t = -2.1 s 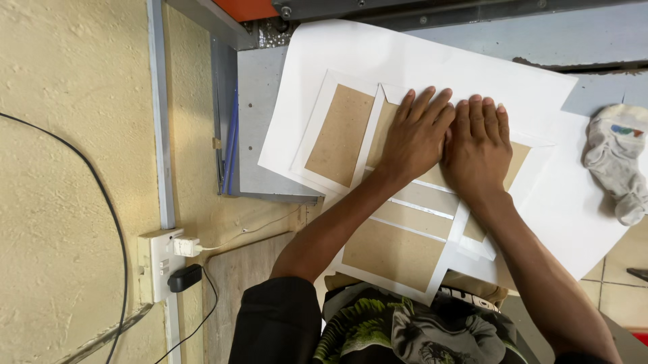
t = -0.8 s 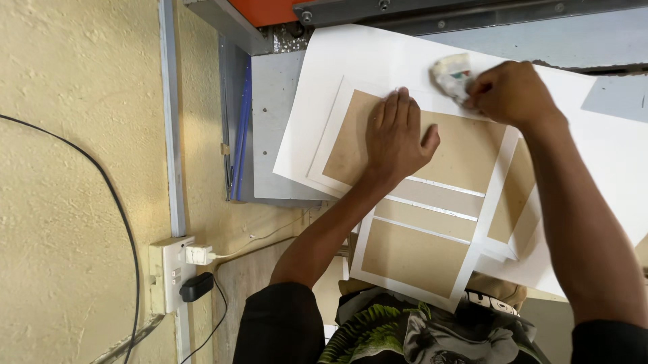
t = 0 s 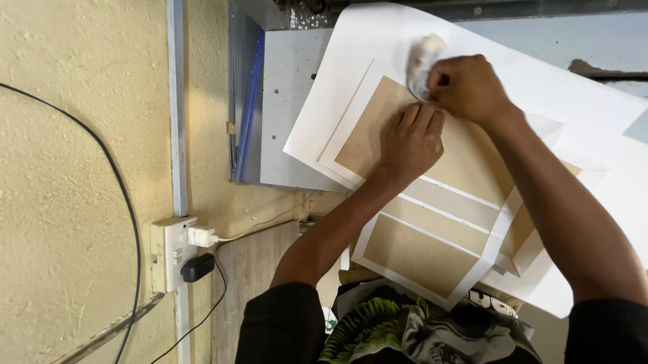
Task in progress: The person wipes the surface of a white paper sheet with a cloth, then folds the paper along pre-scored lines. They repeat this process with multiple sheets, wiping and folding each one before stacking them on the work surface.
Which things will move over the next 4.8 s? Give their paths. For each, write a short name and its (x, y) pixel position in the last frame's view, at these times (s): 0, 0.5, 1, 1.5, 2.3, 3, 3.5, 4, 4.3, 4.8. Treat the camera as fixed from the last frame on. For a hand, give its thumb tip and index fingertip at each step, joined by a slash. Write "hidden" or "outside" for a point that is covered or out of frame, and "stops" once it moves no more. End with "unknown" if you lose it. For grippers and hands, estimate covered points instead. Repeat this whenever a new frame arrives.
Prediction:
grey-white sock cloth: (423, 67) (509, 96) (525, 99) outside stops
white paper-wrapped cardboard cover: (451, 202) (451, 202) (451, 202) (446, 205) (416, 179) (388, 241) (446, 199) (465, 183) (481, 178) (525, 155)
white paper-wrapped cardboard cover: (373, 131) (373, 131) (373, 131) (373, 131) (373, 131) (373, 131) (373, 131) (373, 131) (466, 88) (531, 45)
left hand: (424, 123)/(434, 123) (422, 122)/(432, 129) (419, 117)/(432, 122) (409, 120)/(420, 106) (317, 93)/(322, 72) (247, 136)/(287, 162) (314, 128)/(347, 135) (363, 115)/(351, 103) (368, 112)/(353, 128) (344, 142)/(346, 137)
right hand: (439, 91)/(438, 94) (528, 123)/(533, 128) (530, 122)/(533, 127) (633, 183)/(647, 165) (468, 267)/(470, 281) (547, 309)/(539, 267) (537, 259)/(551, 289) (556, 241)/(576, 229) (575, 229)/(577, 231) (643, 217)/outside

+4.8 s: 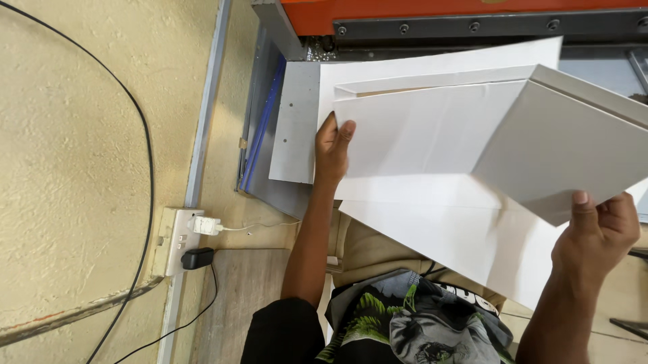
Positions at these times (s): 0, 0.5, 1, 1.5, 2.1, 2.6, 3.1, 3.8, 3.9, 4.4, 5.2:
grey-white sock cloth: (610, 135) (610, 135) (610, 135) (610, 135) (610, 129) (430, 147) (441, 138) (412, 175) (419, 151) (416, 138) (475, 188)
white paper-wrapped cardboard cover: (486, 136) (476, 150) (481, 154) (476, 162) (441, 164) stops
white paper-wrapped cardboard cover: (486, 75) (475, 127) (483, 132) hidden hidden hidden hidden hidden hidden hidden hidden
left hand: (352, 124)/(353, 126) (349, 133)/(351, 128) (347, 135)/(364, 121) (423, 125)/(422, 130) (397, 135)/(403, 117) (401, 139)/(406, 119) (401, 136)/(410, 119) (397, 136)/(408, 120) (395, 138)/(407, 121) stops
right hand: (580, 191)/(589, 204) (589, 177)/(616, 156) (613, 168)/(622, 165) (616, 152)/(620, 163) (615, 133)/(637, 123) (430, 170)/(432, 168) (442, 157)/(448, 158) (413, 196)/(422, 198) (419, 173)/(429, 181) (425, 162)/(429, 164) (454, 207)/(455, 207)

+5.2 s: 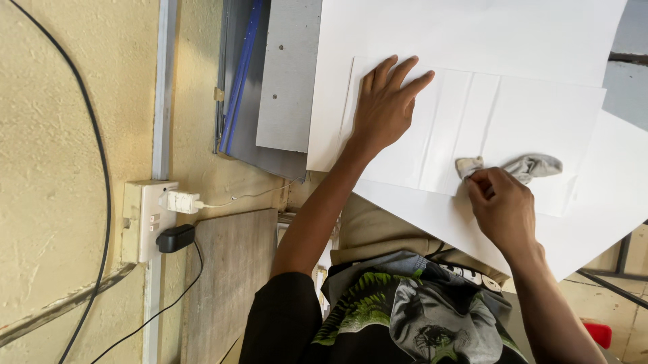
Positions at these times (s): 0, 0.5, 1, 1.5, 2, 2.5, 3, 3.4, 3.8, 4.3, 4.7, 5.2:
grey-white sock cloth: (508, 168) (533, 73) (488, 165) (457, 92) (444, 227) hidden hidden hidden hidden hidden hidden hidden
white paper-wrapped cardboard cover: (470, 134) (470, 134) (470, 134) (470, 134) (470, 134) (468, 137) (490, 137) (523, 136) (516, 94) (493, 127) (485, 139) (484, 142)
left hand: (406, 96)/(429, 76) (406, 94)/(430, 75) (404, 95)/(428, 76) (394, 91)/(414, 68) (373, 77)/(378, 57) (338, 90)/(336, 80) (369, 92)/(368, 97) (358, 108)/(355, 113) (373, 107)/(375, 99) (373, 118)/(367, 104) (362, 132)/(354, 144) (359, 112)/(344, 139)
right hand: (473, 185)/(474, 184) (508, 99)/(498, 102) (459, 182)/(459, 190) (436, 118)/(426, 125) (462, 242)/(454, 243) (608, 169)/(614, 157) (617, 166)/(630, 147) unknown

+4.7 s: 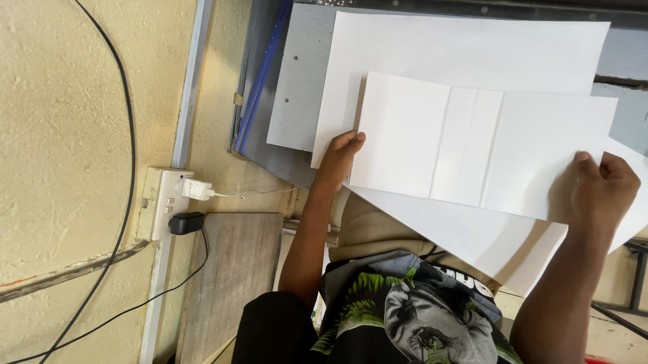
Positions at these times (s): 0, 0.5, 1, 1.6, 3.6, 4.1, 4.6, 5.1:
white paper-wrapped cardboard cover: (481, 148) (479, 150) (462, 126) (477, 182) (498, 139) (508, 111) (463, 139) (465, 137)
white paper-wrapped cardboard cover: hidden hidden hidden hidden (504, 119) (514, 81) hidden hidden
large white paper sheet: (466, 63) (466, 63) (466, 63) (531, 108) (499, 94) (513, 54) (478, 72) (475, 68)
large white paper sheet: (496, 238) (496, 238) (496, 238) (513, 271) (506, 102) (521, 62) hidden hidden
left hand: (364, 133)/(357, 145) (361, 115)/(347, 139) (352, 81)/(348, 108) (374, 112)/(365, 140) (348, 137)/(323, 150) (364, 122)/(357, 109) (356, 121)/(330, 106) (357, 116)/(336, 99)
right hand: (584, 156)/(587, 178) (592, 150)/(597, 186) (573, 126)/(577, 131) (579, 222)/(581, 227) outside (610, 144)/(621, 151) (560, 146)/(561, 146) (549, 160)/(580, 151)

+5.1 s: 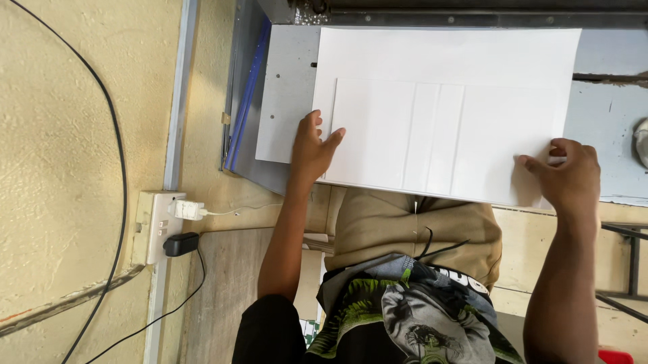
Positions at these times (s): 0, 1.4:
white paper-wrapped cardboard cover: (446, 141) (449, 115)
large white paper sheet: (446, 76) (450, 47)
left hand: (339, 128)/(319, 112) (344, 99)/(335, 90)
right hand: (525, 157)/(553, 146) (543, 115)/(556, 113)

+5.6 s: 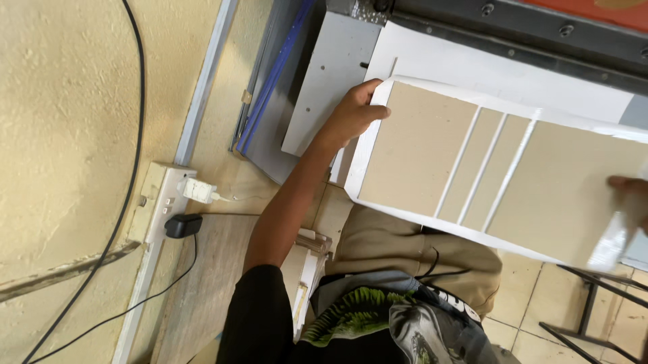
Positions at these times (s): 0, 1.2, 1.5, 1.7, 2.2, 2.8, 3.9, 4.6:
grey-white sock cloth: hidden hidden outside outside outside outside (574, 131) (582, 141)
cardboard cover with unfolded white paper flaps: (496, 170) (472, 164) (468, 167) (473, 169) stops
left hand: (385, 117)/(395, 103) (401, 95)/(399, 78) (394, 95)/(397, 84) (408, 105)/(402, 94) (518, 146)/(542, 123) (534, 142)/(558, 126) (524, 144)/(536, 145) (524, 147)/(523, 121)
right hand: (610, 197)/(596, 180) (558, 153)/(577, 128) (563, 159)/(571, 139) (568, 163)/(579, 140) (570, 162)/(581, 142) (551, 153)/(562, 133) (550, 144)/(552, 134) (594, 150)/(585, 141)

